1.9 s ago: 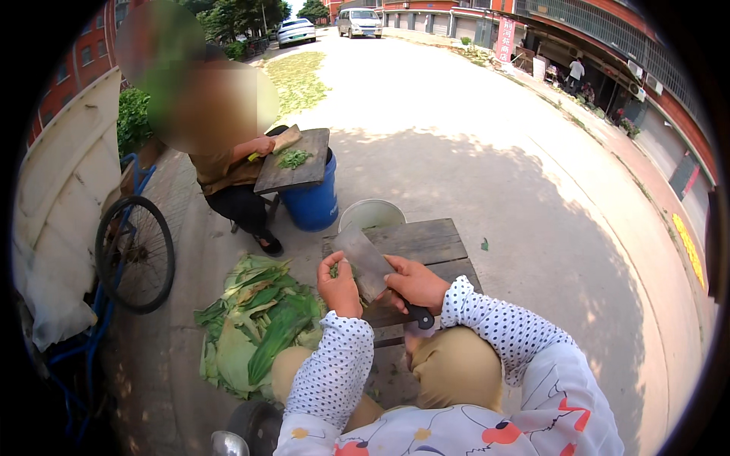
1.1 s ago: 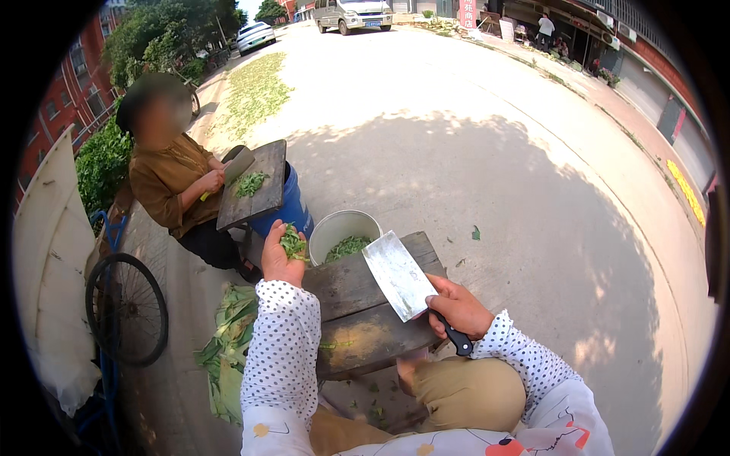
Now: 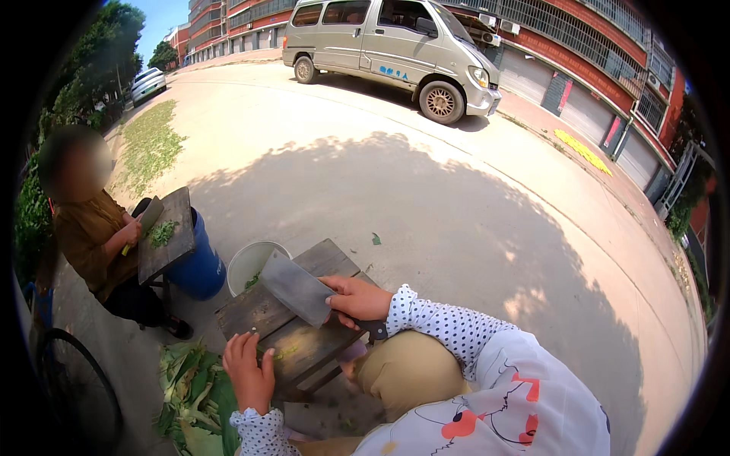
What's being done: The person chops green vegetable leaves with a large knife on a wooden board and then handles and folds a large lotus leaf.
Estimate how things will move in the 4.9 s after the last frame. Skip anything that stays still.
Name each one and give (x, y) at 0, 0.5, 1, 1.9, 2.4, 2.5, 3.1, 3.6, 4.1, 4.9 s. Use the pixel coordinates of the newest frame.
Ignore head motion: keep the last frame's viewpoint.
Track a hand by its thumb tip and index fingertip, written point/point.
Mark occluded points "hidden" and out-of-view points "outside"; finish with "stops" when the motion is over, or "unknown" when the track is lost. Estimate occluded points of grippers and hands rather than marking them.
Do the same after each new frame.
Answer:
cleaver with black handle: (303, 293) (306, 290) (304, 312) (300, 320) (287, 332) (286, 331) (279, 330) (277, 332) (288, 330) (264, 212)
small bunch of chopped leaf scraps: (271, 356) (271, 356) (271, 356) (277, 355) (279, 354) (277, 354) (278, 356) (282, 353) (276, 333) hidden
left hand: (269, 353)/(255, 337) (258, 357)/(247, 336) (268, 362)/(255, 343) (278, 358)/(274, 349) (280, 367)/(258, 347) (285, 367)/(262, 349) (287, 365)/(267, 345) (288, 356)/(274, 343) (284, 338)/(272, 322) (270, 340)/(255, 326)
right hand: (329, 302)/(308, 287) (334, 301)/(315, 281) (336, 312)/(317, 297) (335, 319)/(316, 306) (321, 330)/(299, 319) (319, 331)/(298, 320) (314, 334)/(293, 321) (315, 336)/(293, 322) (315, 332)/(292, 325) (279, 222)/(271, 204)

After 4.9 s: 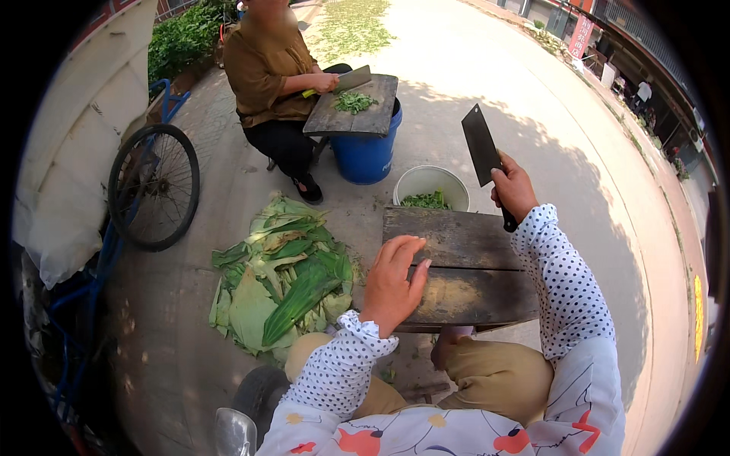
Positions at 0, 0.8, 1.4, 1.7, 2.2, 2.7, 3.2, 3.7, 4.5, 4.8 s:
cleaver with black handle: (484, 152) (473, 259) (481, 265) stops
dark green ribbed lotus leaf: (303, 294) (303, 294) (303, 294) (303, 294) (303, 294) (303, 294) (305, 294) (309, 291) (378, 264) (416, 251)
left hand: (424, 264)/(421, 242) (406, 267)/(403, 247) (333, 312)/(323, 301) (343, 310)/(338, 300) (362, 324)/(356, 310) (290, 326)/(285, 324) (281, 331)/(265, 320) (288, 308)/(285, 302) (385, 281)/(362, 256) (425, 274)/(424, 258)
right hand: (492, 170)/(490, 149) (499, 303)/(493, 278) (380, 453)/(365, 451) outside outside (452, 383)/(429, 369) (472, 366)/(449, 341) (465, 365)/(443, 343) (450, 343)/(444, 287) (475, 311)/(453, 289)

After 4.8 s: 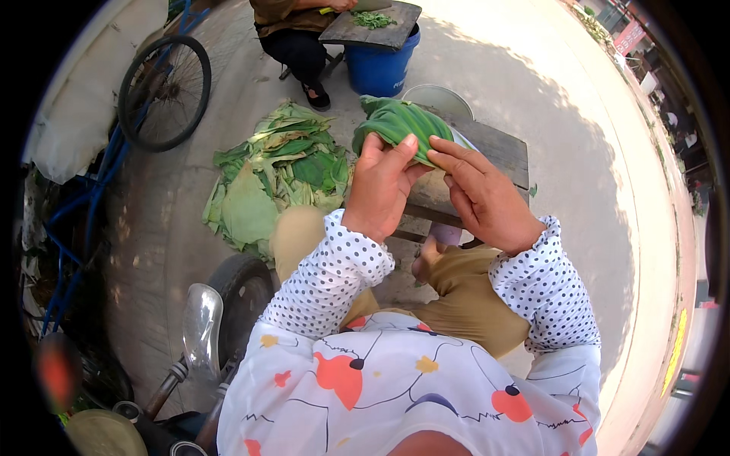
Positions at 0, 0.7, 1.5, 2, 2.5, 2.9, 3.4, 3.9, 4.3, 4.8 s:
dark green ribbed lotus leaf: (405, 125) (420, 156) (401, 149) (389, 159) (388, 151) (425, 141) (348, 158) (345, 151) (316, 133) (290, 164)
light green folded lotus leaf: (248, 205) (248, 205) (248, 205) (252, 212) (235, 180) (323, 98) (405, 125) (448, 124) (469, 131) (449, 158)
left hand: (408, 136)/(410, 125) (359, 163)/(352, 167) (262, 191)/(254, 191) (270, 235)/(258, 236) (212, 174)/(208, 168) (377, 148)/(384, 141) (442, 195)/(437, 188) (414, 189)/(413, 182) (297, 123)/(294, 119) (262, 182)/(254, 180)
right hand: (455, 187)/(433, 154) (524, 190)/(513, 184) (511, 182)/(492, 172) (506, 187)/(484, 182) (493, 169)/(472, 164) (485, 162)/(467, 147) (471, 178)/(457, 133) (510, 154)/(498, 137) (532, 151)/(521, 137) (530, 164)/(519, 151)

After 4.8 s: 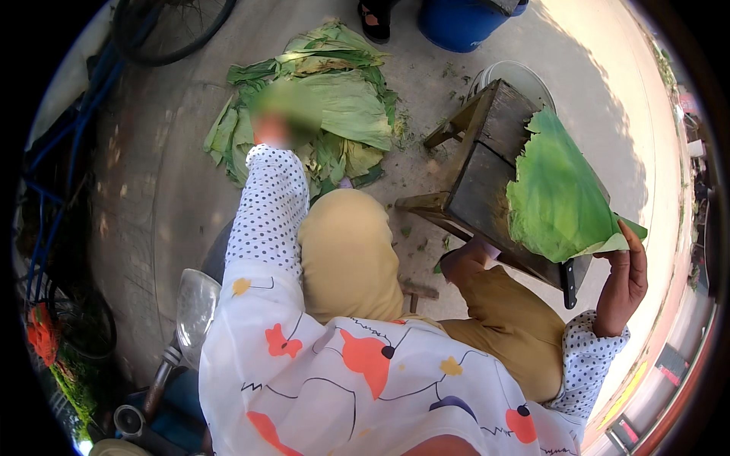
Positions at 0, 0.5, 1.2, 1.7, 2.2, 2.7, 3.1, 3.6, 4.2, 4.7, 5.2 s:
light green folded lotus leaf: (559, 194) (548, 202) (541, 195) (539, 195) (538, 198) (537, 199) (534, 197) (540, 225) (629, 294) (630, 297) (585, 365)
broad green fan-shaped lotus leaf: (261, 118) (261, 118) (261, 118) (261, 118) (261, 118) (261, 118) (261, 130) (226, 143) (249, 38) (320, 80) (156, 249)
narrow folded lotus leaf: hidden hidden (265, 149) (273, 129) (375, 129) stops
left hand: (285, 111)/(275, 107) (295, 165)/(278, 174) (317, 139)/(290, 140) (299, 145)/(271, 140) (301, 177)/(283, 179) (282, 177)/(289, 178) (272, 170)/(274, 172) (239, 115)/(240, 120) (166, 25)/(166, 30) (222, 4)/(216, 16) (118, 273)/(130, 249)
right hand: (625, 245)/(620, 221) (619, 253)/(613, 234) (613, 249)/(607, 229) (611, 248)/(603, 227) (609, 250)/(603, 229) (608, 251)/(601, 231) (606, 251)/(598, 230) (613, 263)/(609, 240) (649, 259)/(648, 232) (666, 250)/(659, 224) (684, 289)/(698, 225)

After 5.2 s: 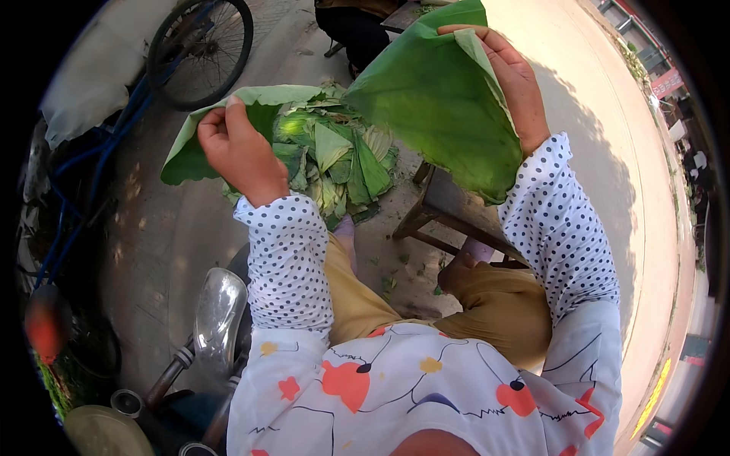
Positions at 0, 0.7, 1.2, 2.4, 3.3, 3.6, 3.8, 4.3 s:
light green folded lotus leaf: (439, 103) (425, 147) (536, 143) hidden hidden hidden hidden hidden
broad green fan-shaped lotus leaf: (234, 120) (362, 102) (481, 136) (452, 154) (478, 144) (479, 143) (482, 142) (474, 152)
left hand: (229, 99)/(229, 106) (407, 112)/(399, 98) (403, 110)/(382, 80) (378, 111)/(376, 100) (474, 194)/(480, 155) (470, 201)/(477, 161) (469, 201)/(478, 161) (468, 205)/(483, 172)
right hand: (466, 46)/(441, 28) (435, 102)/(418, 100) (552, 117)/(536, 111) (484, 222)/(463, 190) (506, 177)/(501, 181) (512, 186)/(512, 180) (505, 161)/(508, 143) (509, 180)/(510, 165)

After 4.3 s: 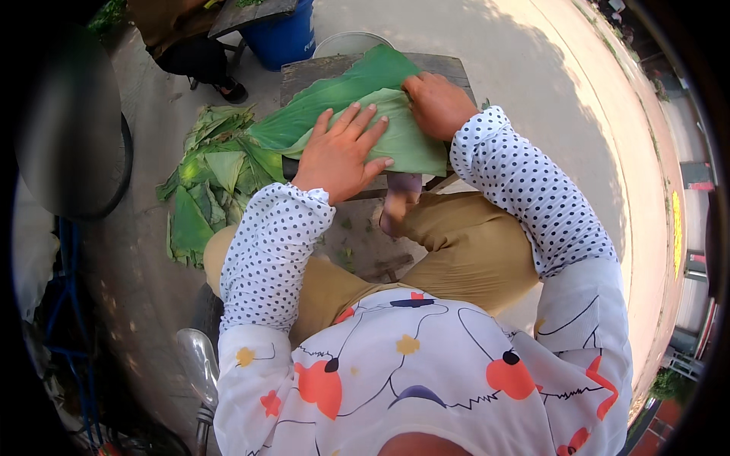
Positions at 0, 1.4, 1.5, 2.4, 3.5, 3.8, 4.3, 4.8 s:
broad green fan-shaped lotus leaf: (359, 112) (363, 113) (365, 112) (351, 124) (350, 122) (344, 127) (345, 129) (350, 126)
left hand: (385, 160)/(383, 118) (368, 155)/(367, 126) (369, 156)/(369, 126) (355, 153)/(360, 131) (358, 158)/(356, 139) (349, 157)/(348, 149) (351, 154)/(349, 149) (354, 145)/(347, 142)
right hand: (416, 106)/(410, 90) (402, 66)/(409, 43) (403, 62)/(412, 43) (405, 147)/(398, 145) (399, 157)/(391, 148) (397, 152)/(393, 147) (392, 152)/(395, 146) (395, 146)/(389, 137)

